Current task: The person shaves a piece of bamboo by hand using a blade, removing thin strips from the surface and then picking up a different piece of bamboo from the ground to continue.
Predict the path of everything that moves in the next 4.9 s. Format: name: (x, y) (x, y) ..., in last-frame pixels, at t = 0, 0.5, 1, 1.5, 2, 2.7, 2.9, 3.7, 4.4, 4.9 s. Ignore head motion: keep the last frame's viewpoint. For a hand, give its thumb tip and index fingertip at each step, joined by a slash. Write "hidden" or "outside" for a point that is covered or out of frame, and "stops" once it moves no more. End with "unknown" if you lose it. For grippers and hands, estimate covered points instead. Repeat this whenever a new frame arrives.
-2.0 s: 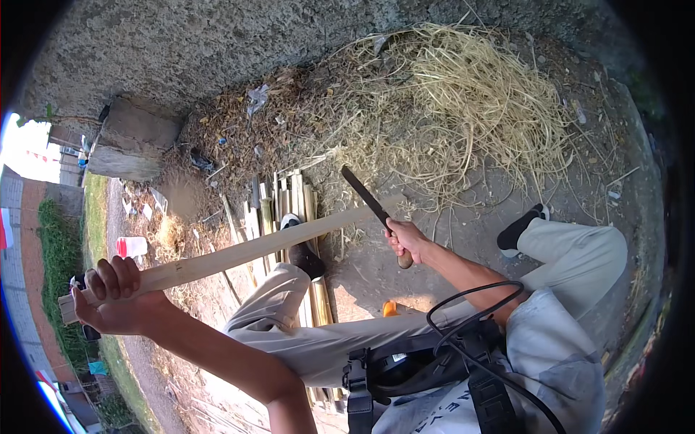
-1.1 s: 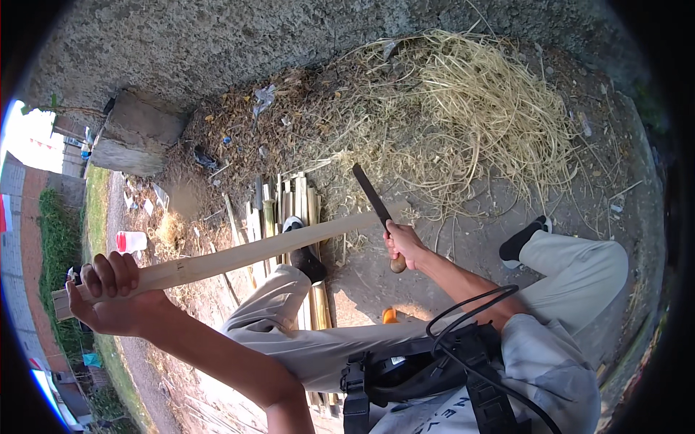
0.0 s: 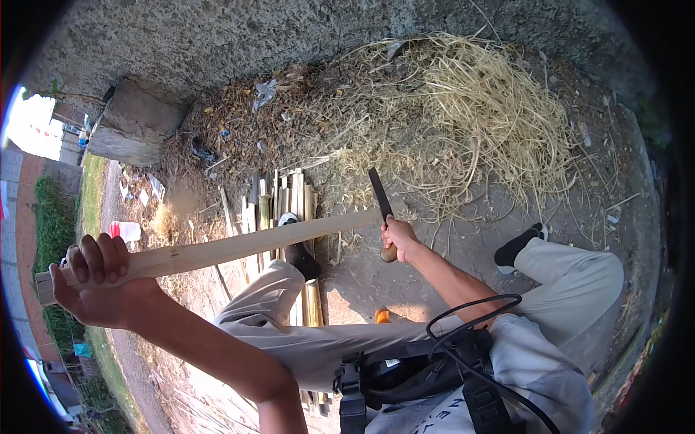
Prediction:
long flat bamboo strip: (230, 248) (231, 253) (233, 253) (231, 248) (222, 255) (223, 253) (218, 258) (220, 261) (221, 265) (225, 259)
machete with wooden handle: (386, 207) (372, 206) (379, 209) (383, 205) (383, 206) (384, 207) (383, 204) (383, 213) (371, 215) (372, 214)
left hand: (53, 259)/(80, 276) (55, 266)/(83, 281) (54, 272)/(81, 285) (49, 268)/(74, 280) (52, 273)/(79, 284) (54, 269)/(80, 281) (50, 277)/(78, 290) (51, 277)/(76, 290) (61, 285)/(81, 296) (57, 278)/(78, 291)

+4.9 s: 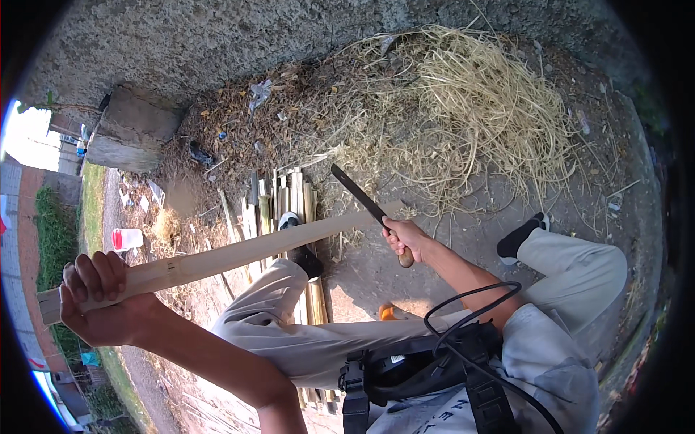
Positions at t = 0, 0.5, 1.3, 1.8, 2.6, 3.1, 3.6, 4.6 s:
long flat bamboo strip: (228, 257) (225, 262) (221, 260) (222, 263) (219, 270) (219, 269) (213, 270) (214, 257)
machete with wooden handle: (374, 209) (373, 212) (379, 213) (370, 215) (370, 221) (369, 223) (364, 225) (373, 220)
left hand: (62, 280)/(83, 293) (63, 285)/(84, 297) (63, 282)/(82, 295) (58, 288)/(77, 301) (57, 293)/(77, 305) (56, 291)/(74, 305) (52, 289)/(72, 306) (40, 272)/(62, 295)
right hand: (387, 214)/(388, 229) (381, 218)/(382, 234) (378, 223)/(381, 238) (380, 222)/(384, 237) (376, 228)/(379, 244) (375, 229)/(379, 244) (371, 228)/(373, 242) (369, 228)/(371, 244)

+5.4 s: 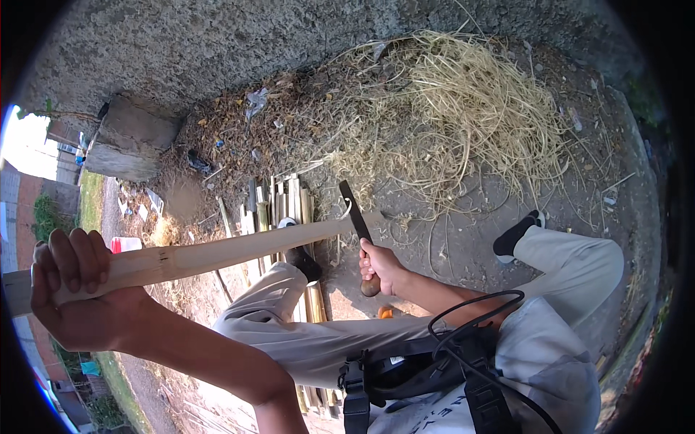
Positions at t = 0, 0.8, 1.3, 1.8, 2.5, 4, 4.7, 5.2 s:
long flat bamboo strip: (201, 257) (307, 171) (502, 82) (302, 82) (256, 203) (271, 190) (239, 190) (265, 211)
machete with wooden handle: (361, 229) (471, 134) (544, 94) (439, 105) (343, 167) (360, 204) (324, 188) (352, 204)
left hand: (39, 269)/(62, 292) (122, 289)/(125, 281) (254, 188)/(253, 197) (190, 114)/(214, 55) (144, 39)/(175, 107) (120, 52)/(157, 118) (101, 88)/(143, 146) (108, 105)/(137, 179)
right hand: (356, 244)/(358, 261) (462, 126)/(458, 140) (522, 73)/(526, 87) (409, 159)/(432, 151) (380, 227)/(398, 235) (382, 224)/(390, 229) (357, 215)/(369, 230) (369, 226)/(381, 238)

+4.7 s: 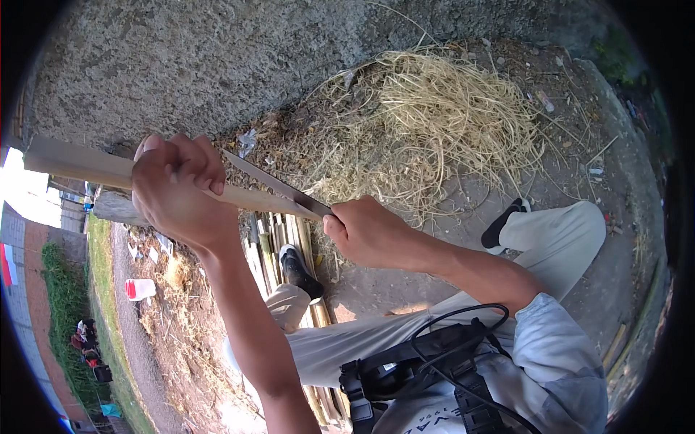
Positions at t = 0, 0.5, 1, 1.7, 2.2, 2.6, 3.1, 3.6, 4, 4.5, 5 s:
long flat bamboo strip: (233, 195) (248, 205) (240, 203) (233, 210) (232, 212) (232, 223) (241, 235) (236, 252) (238, 264) (242, 263) (226, 261)
machete with wooden handle: (304, 202) (331, 214) (312, 208) (340, 220) (319, 225) (326, 234) (333, 241) (342, 240) (382, 243) (365, 241) (369, 252)
left hand: (149, 140)/(176, 173) (159, 150)/(175, 189) (147, 148)/(170, 171) (141, 164)/(161, 195) (124, 175)/(141, 204) (121, 195)/(134, 222) (110, 224)/(127, 253) (114, 254)/(129, 275) (116, 274)/(131, 290) (118, 275)/(133, 293) (119, 267)/(135, 286)
right hand: (332, 220)/(346, 233) (347, 230)/(360, 239) (344, 231)/(353, 238) (359, 236)/(367, 243) (354, 249)/(363, 256) (356, 256)/(362, 260) (360, 259)/(367, 263) (361, 258)/(367, 260) (385, 243)/(386, 256) (370, 249)/(373, 260) (363, 263)/(370, 258)

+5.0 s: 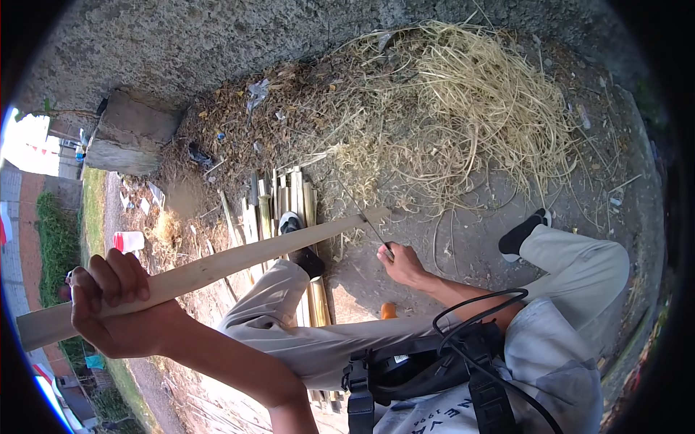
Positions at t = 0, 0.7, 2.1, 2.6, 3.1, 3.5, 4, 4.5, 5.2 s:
long flat bamboo strip: (217, 267) (219, 275) (220, 276) (218, 266) (213, 265) (219, 259) (217, 263) (226, 289) (230, 282)
machete with wooden handle: (381, 240) (380, 224) (369, 231) (397, 238) (385, 237) (357, 226) (356, 229) (361, 218) (328, 217)
left hand: (75, 286)/(100, 307) (72, 304)/(108, 325) (73, 300)/(104, 316) (70, 281)/(103, 307) (64, 272)/(100, 293) (56, 331)/(91, 270) (62, 331)/(96, 269) (81, 376)/(116, 316) (79, 386)/(117, 329)
right hand: (374, 252)/(381, 246) (383, 242)/(394, 253) (378, 258)/(388, 265) (386, 255)/(392, 260) (381, 256)/(390, 266) (367, 256)/(375, 260) (368, 254)/(377, 261) (364, 254)/(375, 259) (349, 253)/(359, 256)

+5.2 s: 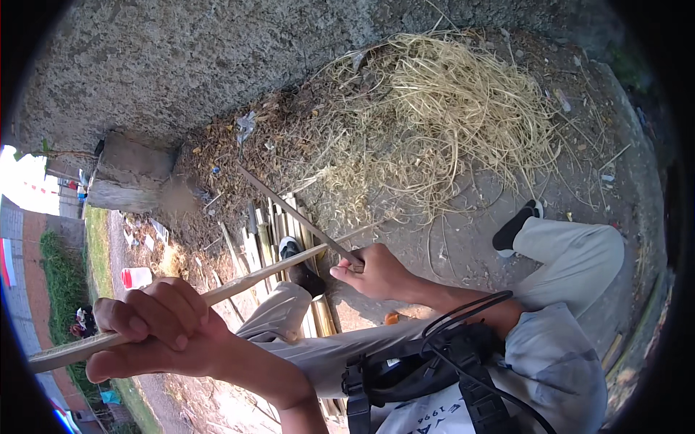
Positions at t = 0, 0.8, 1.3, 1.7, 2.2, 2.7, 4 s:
long flat bamboo strip: (226, 291) (240, 300) (231, 283) (224, 274) (220, 279) stops
machete with wooden handle: (320, 235) (358, 234) (343, 232) (360, 237) (348, 232) (330, 233) (363, 235)
left hand: (101, 379)/(137, 327) (115, 404)/(159, 357) (93, 359)/(134, 317) (88, 330)/(129, 300) (89, 336)/(131, 297) (89, 341)/(130, 303) (91, 345)/(130, 314)
right hand: (342, 267)/(353, 269) (369, 269)/(381, 275) (357, 263)/(366, 267) (367, 258)/(376, 263) (361, 262)/(370, 264) (354, 266)/(365, 271) (370, 258)/(380, 262)

